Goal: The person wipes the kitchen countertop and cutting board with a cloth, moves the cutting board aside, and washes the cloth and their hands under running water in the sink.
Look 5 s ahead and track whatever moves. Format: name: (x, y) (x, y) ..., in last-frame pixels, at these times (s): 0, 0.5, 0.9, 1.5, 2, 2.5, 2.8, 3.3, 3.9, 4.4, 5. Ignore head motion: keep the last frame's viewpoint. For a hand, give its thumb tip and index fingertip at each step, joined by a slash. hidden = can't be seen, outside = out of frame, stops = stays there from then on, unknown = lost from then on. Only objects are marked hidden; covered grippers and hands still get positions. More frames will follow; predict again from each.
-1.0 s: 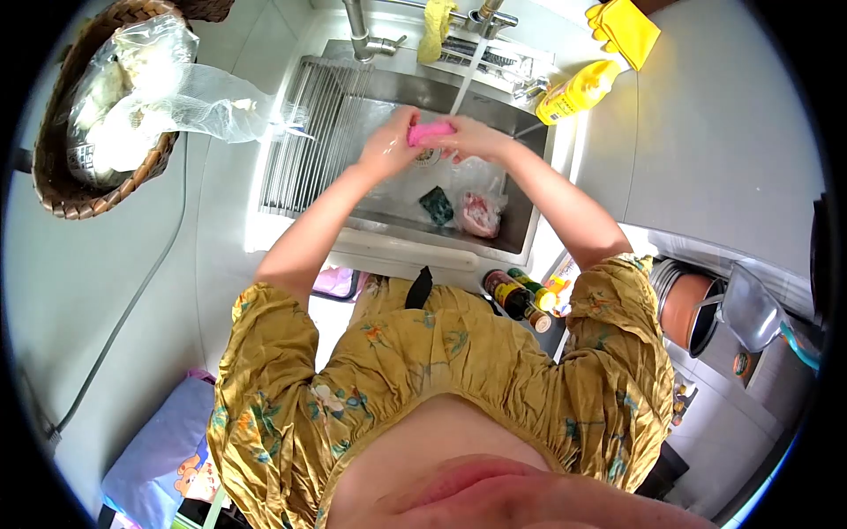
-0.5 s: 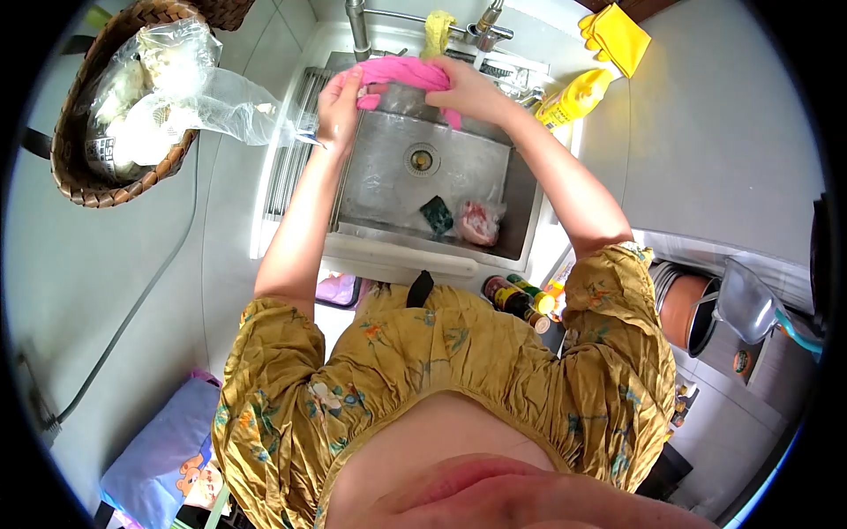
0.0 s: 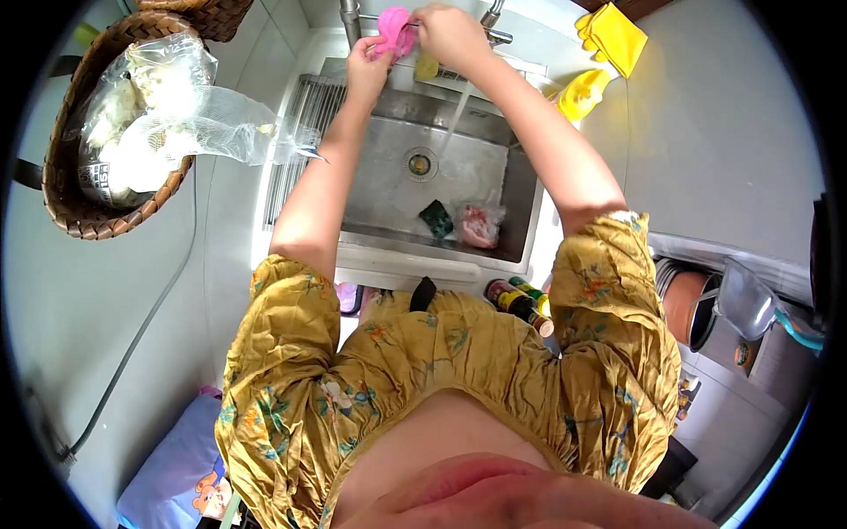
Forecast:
left hand: (393, 50)/(384, 39) (454, 95)/(467, 97) (453, 105)/(463, 106) (424, 103)/(429, 102) (381, 52)/(395, 48) (464, 165)/(458, 167) (548, 183)/(546, 163) (518, 166)/(526, 154) (443, 202)/(444, 182) (434, 180)/(432, 169) (459, 199)/(465, 179)
right hand: (424, 26)/(420, 21) (457, 79)/(450, 87) (453, 105)/(451, 112) (461, 137)/(461, 136) (507, 170)/(515, 172) (523, 198)/(525, 187) (535, 177)/(535, 156) (508, 154)/(507, 126) (506, 214)/(507, 201) (507, 178)/(497, 169) (497, 203)/(492, 185)

